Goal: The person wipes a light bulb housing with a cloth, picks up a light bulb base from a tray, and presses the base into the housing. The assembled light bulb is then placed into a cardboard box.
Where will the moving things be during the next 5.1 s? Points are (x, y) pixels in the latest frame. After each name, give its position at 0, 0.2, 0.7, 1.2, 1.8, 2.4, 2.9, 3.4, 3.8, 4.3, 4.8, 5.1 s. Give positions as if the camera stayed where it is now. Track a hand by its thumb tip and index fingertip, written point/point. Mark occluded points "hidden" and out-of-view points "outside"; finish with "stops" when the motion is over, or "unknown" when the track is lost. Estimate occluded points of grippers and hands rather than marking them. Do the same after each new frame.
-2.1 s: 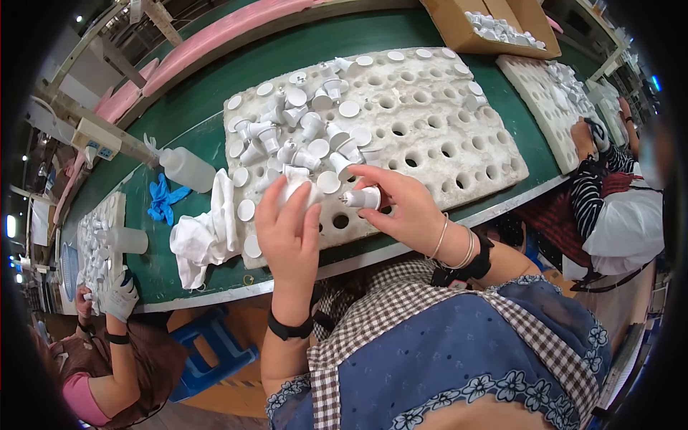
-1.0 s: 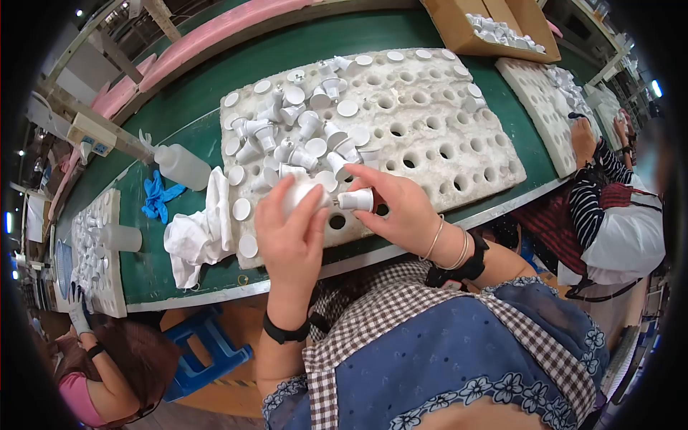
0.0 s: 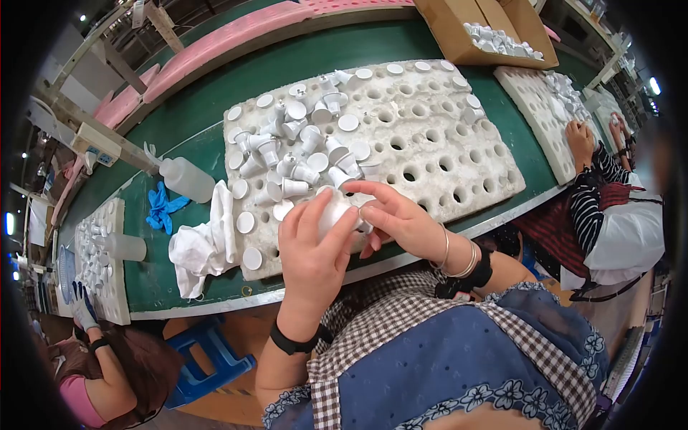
white sponge pad: (334, 215) (298, 201) (315, 228) (294, 199) (197, 254) (187, 255) (177, 256) (177, 285) (259, 273) (304, 249) (301, 250) (294, 240)
white cloth: (204, 245) (204, 245) (204, 245) (204, 245) (207, 238) (260, 233) (200, 225) (210, 232) stops
white light bulb: (363, 220) (358, 219) (349, 224) (351, 220) (340, 226) (306, 235) (276, 242) (484, 22) hidden hidden hidden hidden
white light bulb: (394, 68) (394, 68) (394, 68) (394, 68) (394, 68) (394, 68) (394, 68) (394, 68) (394, 68) (397, 69) (401, 54) (375, 165)
left hand: (344, 230)/(344, 207) (314, 220)/(304, 197) (333, 228)/(326, 208) (320, 219)/(312, 198) (211, 253)/(187, 241) (263, 250)/(241, 234) (181, 246)/(168, 239) (185, 276)/(167, 270) (255, 286)/(242, 248) (284, 245)/(297, 226) (283, 252)/(293, 228) (276, 236)/(286, 217)
right hand: (364, 213)/(347, 190) (369, 208)/(348, 187) (354, 235)/(332, 197) (364, 206)/(337, 210) (352, 213)/(322, 215) (272, 237)/(268, 255) (278, 227)/(261, 248) (491, 6)/(484, 10) (413, 117)/(404, 117) (395, 77)/(406, 70) (400, 55)/(403, 48) (380, 186)/(361, 147)

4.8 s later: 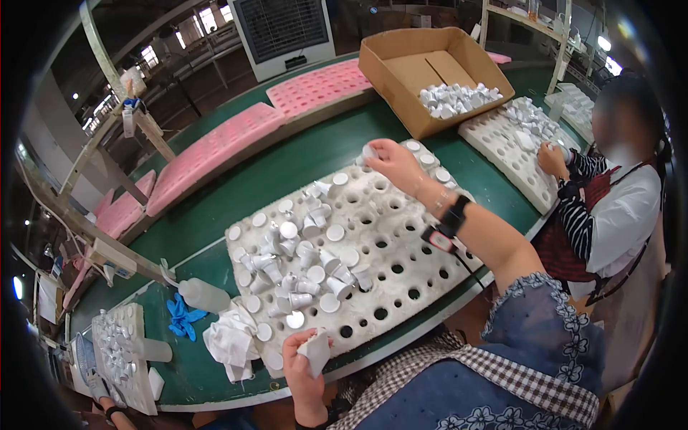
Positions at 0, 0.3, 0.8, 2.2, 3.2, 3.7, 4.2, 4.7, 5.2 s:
white sponge pad: (315, 350) (308, 344) (307, 341) (328, 335) (319, 330) (316, 328) (316, 324) (321, 338) (323, 324)
white light bulb: (368, 155) (360, 278) (344, 300) (337, 327) (339, 305) (341, 311) (352, 318) (345, 329) (350, 321)
left hand: (300, 355)/(305, 333) (292, 344)/(297, 326) (286, 340)/(294, 323) (341, 338)/(333, 325) (322, 327)/(311, 317) (315, 333)/(303, 316) (325, 329)/(316, 318) (342, 338)/(332, 324) (336, 330)/(332, 320)
right hand: (366, 159)/(368, 149) (366, 296)/(345, 267) (356, 315)/(345, 307) (349, 336)/(339, 319) (355, 331)/(336, 288) (352, 319)/(333, 295) (357, 305)/(341, 309) (350, 326)/(329, 314) (349, 332)/(333, 316)

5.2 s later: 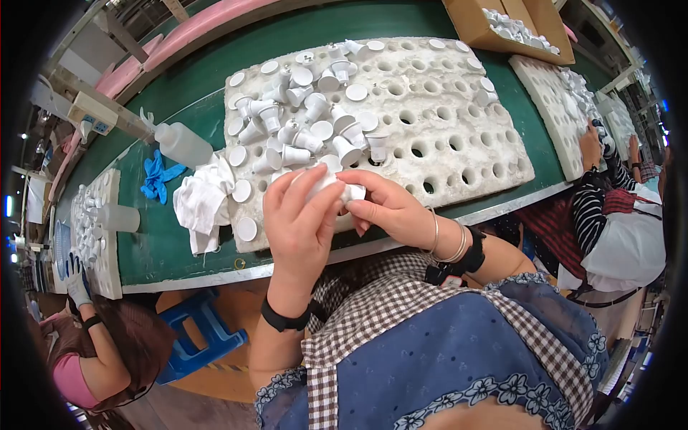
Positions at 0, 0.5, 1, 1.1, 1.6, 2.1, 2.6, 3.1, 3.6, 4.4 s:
white sponge pad: (319, 186) (286, 178) (300, 209) (298, 210) (290, 190) (186, 209) (196, 231) (209, 259) (186, 259) (162, 259)
white cloth: (202, 201) (202, 201) (202, 201) (202, 201) (202, 201) (213, 187) (228, 227) (242, 239) (243, 250) (197, 219)
white light bulb: (351, 193) (344, 190) (334, 203) (332, 205) (330, 202) (337, 196) (299, 229) (295, 223) (344, 168) (409, 99)
left hand: (334, 198)/(332, 182) (303, 190)/(299, 173) (321, 210)/(313, 192) (320, 210)/(311, 193) (310, 198)/(303, 179) (205, 206)/(181, 195) (241, 262)/(212, 220) (235, 234)/(213, 213) (258, 228)/(235, 204) (172, 250)/(154, 237)
right hand: (348, 205)/(332, 182) (359, 176)/(329, 167) (345, 183)/(308, 193) (341, 191)/(318, 183) (341, 191)/(315, 185) (343, 203)/(318, 173) (312, 251)/(286, 186) (307, 247)/(277, 167) (303, 248)/(241, 202) (414, 105)/(401, 98)

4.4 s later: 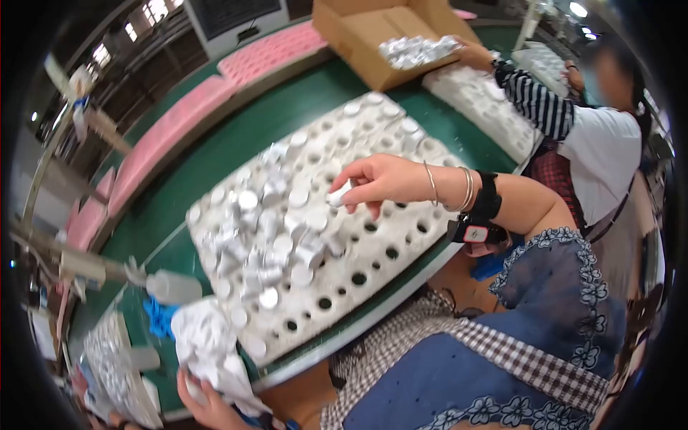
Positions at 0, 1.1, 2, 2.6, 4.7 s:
white sponge pad: (195, 389) (284, 346) (289, 348) (284, 298) hidden
white light bulb: (412, 140) (411, 126) (413, 142) (307, 299) (317, 290)
left hand: (200, 380)/(180, 372) (277, 355)/(273, 324) (281, 359)/(273, 327) (316, 309)/(299, 295) (318, 303)/(304, 292)
right hand: (346, 201)/(335, 194) (404, 134)/(407, 119) (422, 150)/(414, 134) (321, 310)/(309, 295) (328, 303)/(323, 295)

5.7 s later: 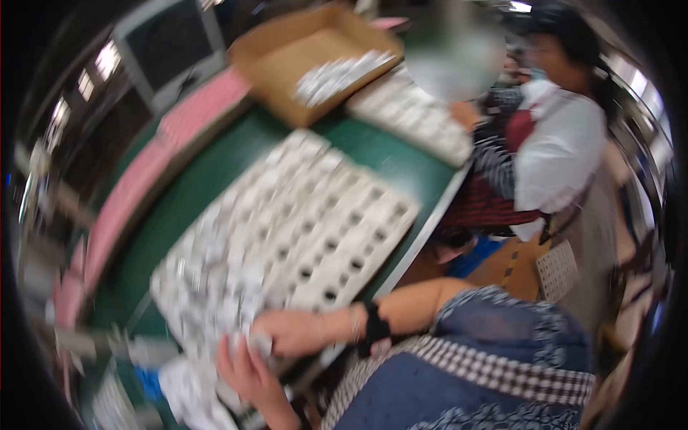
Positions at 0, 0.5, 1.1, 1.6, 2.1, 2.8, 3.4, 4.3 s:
white sponge pad: (239, 346) (237, 340) (227, 360) (238, 353) (245, 359) (267, 370) (232, 374) (257, 365)
white light bulb: (260, 343) (263, 334) (266, 338) (262, 337) (268, 330) (274, 360) (257, 345) (268, 351)
left hand: (248, 350)/(239, 339) (258, 345)/(246, 335) (246, 362)/(232, 354) (260, 363)/(244, 354) (258, 370)/(245, 357) (276, 368)/(257, 357) (252, 375)/(232, 369) (266, 361)/(249, 350)
right hand: (275, 351)/(258, 346) (267, 345)/(254, 336) (267, 350)/(262, 344) (274, 349)/(250, 334) (269, 333)/(252, 325) (286, 373)/(239, 346) (257, 335)/(245, 338) (261, 341)/(249, 335)

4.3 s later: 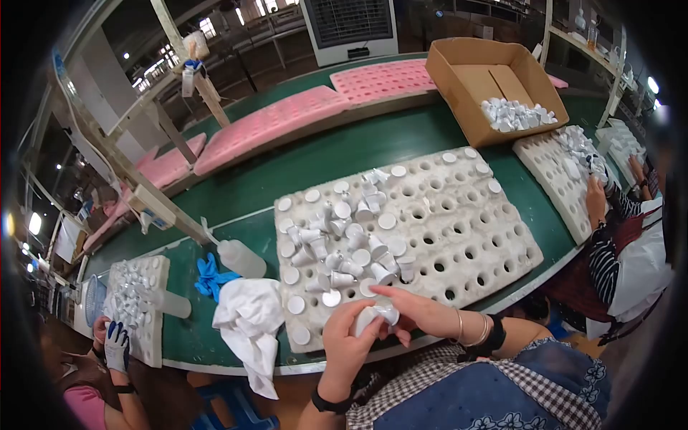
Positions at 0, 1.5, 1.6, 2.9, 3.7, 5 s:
white sponge pad: (365, 319) (364, 298) (344, 298) (260, 360) (243, 328) (312, 344)
white cloth: (251, 320) (251, 320) (251, 320) (270, 326) (253, 314) (261, 300)
white light bulb: (386, 312) (388, 313) (389, 315) (335, 330) (353, 306) hidden
left hand: (376, 320)/(369, 303) (379, 314)/(373, 298) (361, 310)/(356, 295) (275, 355)/(260, 343) (255, 328)/(237, 314) (321, 357)/(302, 327)
right hand: (392, 300)/(373, 290) (394, 298)/(369, 298) (396, 302)/(368, 302) (350, 343)/(325, 291) (357, 296)/(327, 303) (487, 189)/(498, 183)

